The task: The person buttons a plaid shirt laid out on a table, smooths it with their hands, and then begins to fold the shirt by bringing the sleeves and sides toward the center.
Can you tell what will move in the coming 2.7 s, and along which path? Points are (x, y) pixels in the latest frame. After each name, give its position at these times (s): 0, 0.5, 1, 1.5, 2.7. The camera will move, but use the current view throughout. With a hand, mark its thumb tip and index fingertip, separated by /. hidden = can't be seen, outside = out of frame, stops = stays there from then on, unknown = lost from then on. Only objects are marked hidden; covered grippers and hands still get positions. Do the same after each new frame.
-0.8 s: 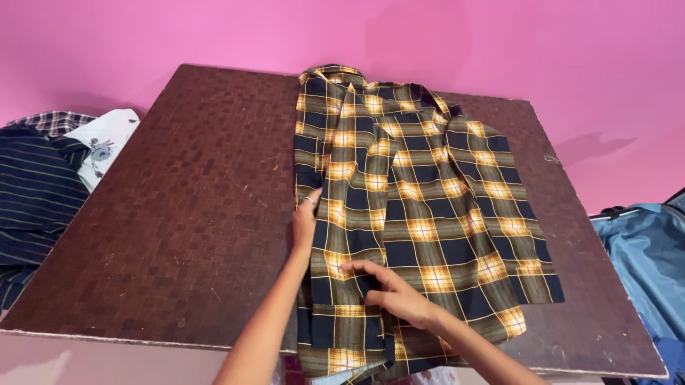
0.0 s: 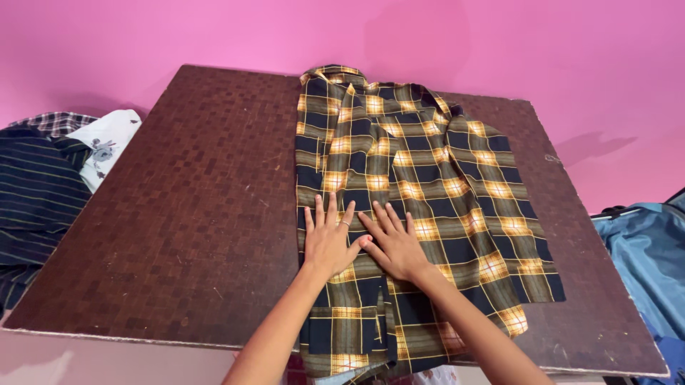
black and yellow plaid shirt: (412, 219) (413, 233) (411, 242) (411, 231) (403, 210)
left hand: (369, 238)/(351, 201) (374, 270)/(346, 223) (363, 294)/(344, 247) (359, 174)/(336, 147) (353, 147)/(329, 125)
right hand: (360, 241)/(361, 208) (367, 276)/(366, 238) (382, 266)/(383, 246) (397, 176)/(399, 169) (366, 177)/(363, 165)

